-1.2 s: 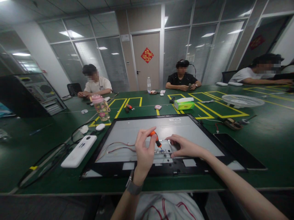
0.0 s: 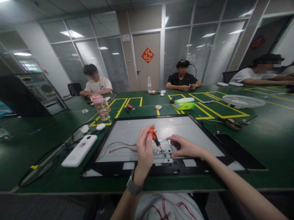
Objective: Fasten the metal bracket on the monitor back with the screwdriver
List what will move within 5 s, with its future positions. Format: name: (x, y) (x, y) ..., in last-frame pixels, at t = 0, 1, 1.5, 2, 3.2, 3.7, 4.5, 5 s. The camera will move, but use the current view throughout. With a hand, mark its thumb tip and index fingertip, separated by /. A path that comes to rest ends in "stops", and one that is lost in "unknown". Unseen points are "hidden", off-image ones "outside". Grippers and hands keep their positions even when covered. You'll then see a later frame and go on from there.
left hand: (150, 133)/(154, 127) (147, 132)/(153, 129) (149, 133)/(153, 127) (151, 132)/(153, 128) (152, 133)/(154, 126) (152, 134)/(156, 127) (153, 134)/(156, 124) (156, 135)/(159, 129)

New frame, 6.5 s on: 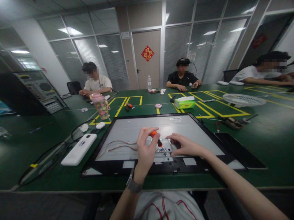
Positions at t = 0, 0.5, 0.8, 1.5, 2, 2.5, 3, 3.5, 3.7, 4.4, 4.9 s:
left hand: (156, 134)/(159, 129) (154, 133)/(158, 126) (159, 133)/(161, 128) (154, 132)/(158, 125) (157, 132)/(159, 128) (153, 131)/(155, 126) (151, 131)/(154, 124) (156, 132)/(157, 127) (152, 130)/(155, 128) (154, 133)/(155, 130) (155, 132)/(155, 131)

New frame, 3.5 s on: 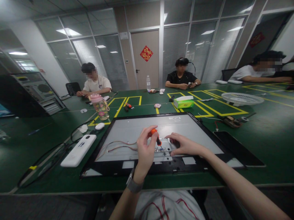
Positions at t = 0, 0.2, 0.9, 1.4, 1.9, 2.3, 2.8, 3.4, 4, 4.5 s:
orange and black screwdriver: (158, 139) (155, 139) (156, 141) (155, 141) (153, 144) (155, 141) (155, 140) (158, 141) (159, 142) (157, 140)
left hand: (155, 132)/(156, 127) (151, 130)/(155, 128) (154, 133)/(154, 129) (154, 132)/(154, 131) (154, 133)/(152, 138) (150, 133)/(153, 134) (154, 131)/(153, 129) (156, 134)/(157, 132) (155, 136)/(157, 131) (151, 134)/(155, 130)

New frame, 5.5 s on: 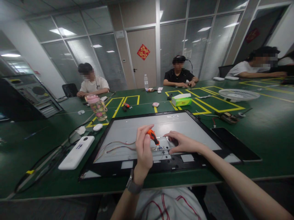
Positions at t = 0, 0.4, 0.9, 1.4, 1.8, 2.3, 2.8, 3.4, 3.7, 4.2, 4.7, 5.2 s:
left hand: (148, 134)/(153, 127) (155, 135)/(155, 130) (149, 135)/(153, 127) (146, 135)/(151, 129) (151, 134)/(152, 127) (153, 135)/(153, 128) (154, 134)/(151, 123) (150, 134)/(153, 125) (149, 134)/(153, 126) (148, 134)/(151, 127) (150, 133)/(153, 129) (148, 132)/(152, 126)

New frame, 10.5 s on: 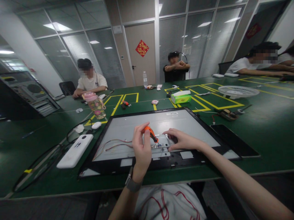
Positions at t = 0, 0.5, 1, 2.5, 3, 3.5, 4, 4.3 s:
left hand: (147, 130)/(150, 125) (149, 130)/(151, 126) (148, 131)/(151, 127) (149, 132)/(153, 127) (150, 132)/(153, 126) (150, 133)/(152, 126) (150, 132)/(152, 123) (155, 132)/(155, 126)

